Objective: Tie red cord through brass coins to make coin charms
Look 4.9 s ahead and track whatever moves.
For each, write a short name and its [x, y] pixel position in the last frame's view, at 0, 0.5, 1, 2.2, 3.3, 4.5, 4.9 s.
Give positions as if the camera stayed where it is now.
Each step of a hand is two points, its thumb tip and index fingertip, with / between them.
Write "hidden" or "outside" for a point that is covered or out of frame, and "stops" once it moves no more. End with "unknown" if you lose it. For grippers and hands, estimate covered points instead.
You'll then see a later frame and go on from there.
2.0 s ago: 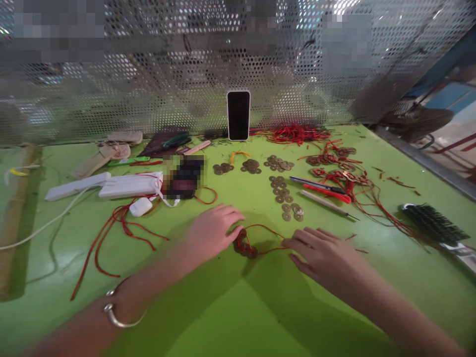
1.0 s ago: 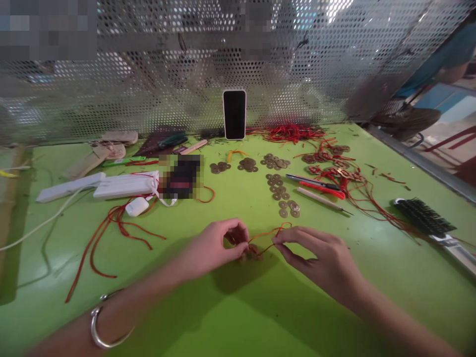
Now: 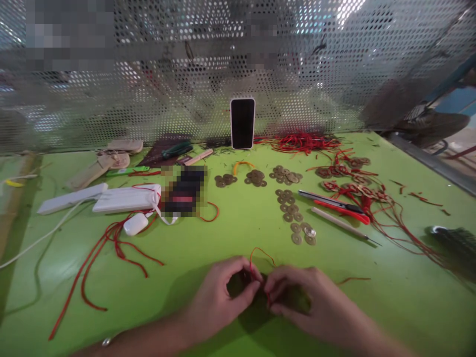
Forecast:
brass coin charm with red cord: [260, 285] [263, 289] [262, 282] [282, 270] [268, 279] [269, 269] [269, 269]
left hand: [259, 283]/[261, 287] [266, 310]/[271, 315] [259, 300]/[265, 310] [253, 287]/[260, 291] [259, 317]/[262, 329] [282, 300]/[278, 296] [279, 286]/[268, 298]
right hand: [277, 307]/[268, 298] [277, 297]/[259, 283] [269, 281]/[264, 284] [312, 243]/[323, 255] [305, 254]/[324, 261] [289, 282]/[288, 283] [293, 285]/[290, 279]

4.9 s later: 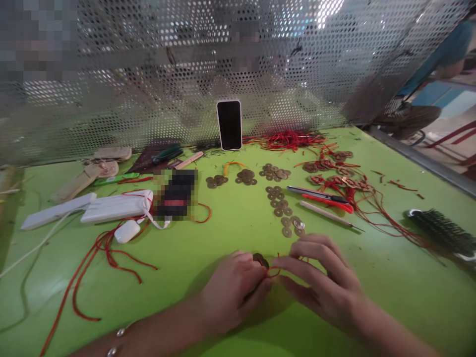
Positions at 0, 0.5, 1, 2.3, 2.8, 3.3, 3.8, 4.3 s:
brass coin charm with red cord: [260, 264] [262, 269] [261, 265] [277, 261] [262, 256] [261, 255] [263, 252] [263, 247]
left hand: [271, 279]/[262, 293] [262, 263]/[264, 280] [261, 259]/[264, 263] [247, 267]/[258, 274] [254, 274]/[258, 258] [256, 264]/[257, 257] [251, 267]/[241, 270] [242, 259]/[236, 269]
right hand: [282, 276]/[278, 270] [277, 269]/[277, 272] [280, 282]/[276, 285] [283, 254]/[280, 257] [276, 267]/[267, 251] [272, 265]/[262, 250] [281, 252]/[277, 250] [282, 248]/[281, 250]

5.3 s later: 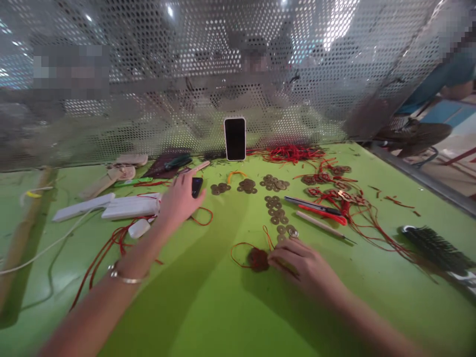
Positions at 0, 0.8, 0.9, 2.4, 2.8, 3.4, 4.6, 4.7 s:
brass coin charm with red cord: [257, 260] [258, 259] [258, 259] [259, 259] [258, 259] [255, 258] [251, 268] [251, 268]
left hand: [206, 193]/[199, 178] [201, 188]/[191, 172] [200, 188]/[192, 172] unknown
right hand: [273, 260]/[268, 260] [274, 268]/[265, 266] [275, 267]/[264, 264] [281, 261]/[260, 254] [281, 259]/[263, 255] [282, 264]/[260, 261] [276, 272]/[260, 267] [275, 273]/[260, 266]

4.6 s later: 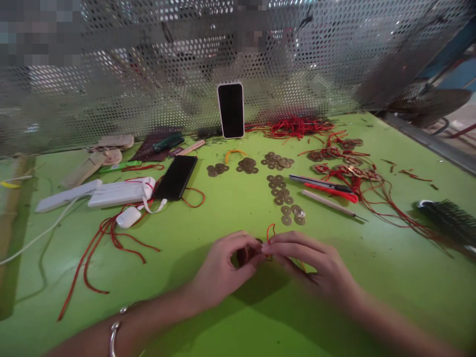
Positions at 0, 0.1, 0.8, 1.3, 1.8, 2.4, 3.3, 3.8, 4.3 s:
brass coin charm with red cord: [254, 253] [253, 254] [252, 259] [255, 255] [260, 259] [262, 255] [265, 246] [267, 246] [276, 239]
left hand: [264, 258]/[265, 260] [266, 259]/[267, 261] [268, 266]/[263, 270] [259, 248]/[259, 262] [261, 248]/[260, 247] [263, 252]/[263, 250] [262, 256]/[264, 253] [253, 251]/[256, 249] [255, 260]/[259, 259]
right hand: [281, 256]/[263, 253] [280, 257]/[264, 253] [276, 264]/[259, 253] [289, 249]/[273, 242] [299, 237]/[289, 232] [273, 262]/[264, 251] [281, 246]/[271, 244] [284, 241]/[277, 237] [296, 218]/[300, 231]

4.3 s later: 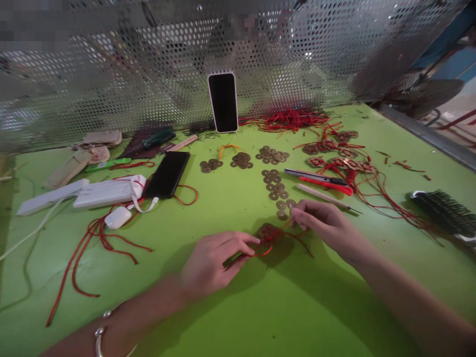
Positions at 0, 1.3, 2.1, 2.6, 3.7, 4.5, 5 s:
brass coin charm with red cord: [270, 236] [269, 241] [256, 247] [256, 251] [257, 227] [239, 214] [239, 213]
left hand: [249, 257]/[253, 257] [235, 248]/[233, 266] [239, 260]/[252, 258] [263, 298]/[285, 291] [249, 257]/[260, 233] [222, 128]/[216, 108] [232, 112]/[208, 102]
right hand: [290, 213]/[294, 227] [311, 219]/[321, 226] [302, 223]/[328, 237] [291, 291]/[271, 281] [322, 232]/[307, 232] [316, 224]/[298, 226] [310, 226]/[294, 232]

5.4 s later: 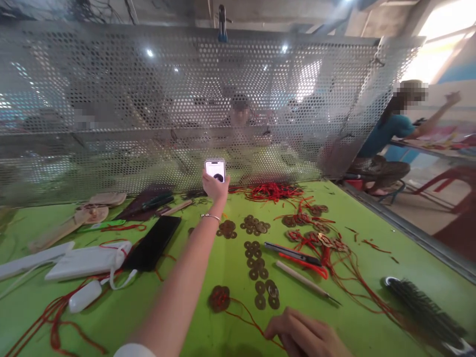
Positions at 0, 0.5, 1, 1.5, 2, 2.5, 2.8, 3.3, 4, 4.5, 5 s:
brass coin charm with red cord: [219, 301] [221, 302] [225, 306] [215, 328] [216, 328] [219, 330] [221, 327] [218, 332] [212, 340] [212, 338] [213, 345]
left hand: [226, 178]/[205, 171] [224, 174]/[203, 168] [226, 296]/[237, 285] [210, 334]/[224, 326] [215, 336]/[223, 328] [213, 344]/[222, 338] [213, 346]/[222, 338] [218, 338]/[220, 323] [215, 347]/[218, 337] [217, 345]/[218, 341] [218, 354]/[217, 350]

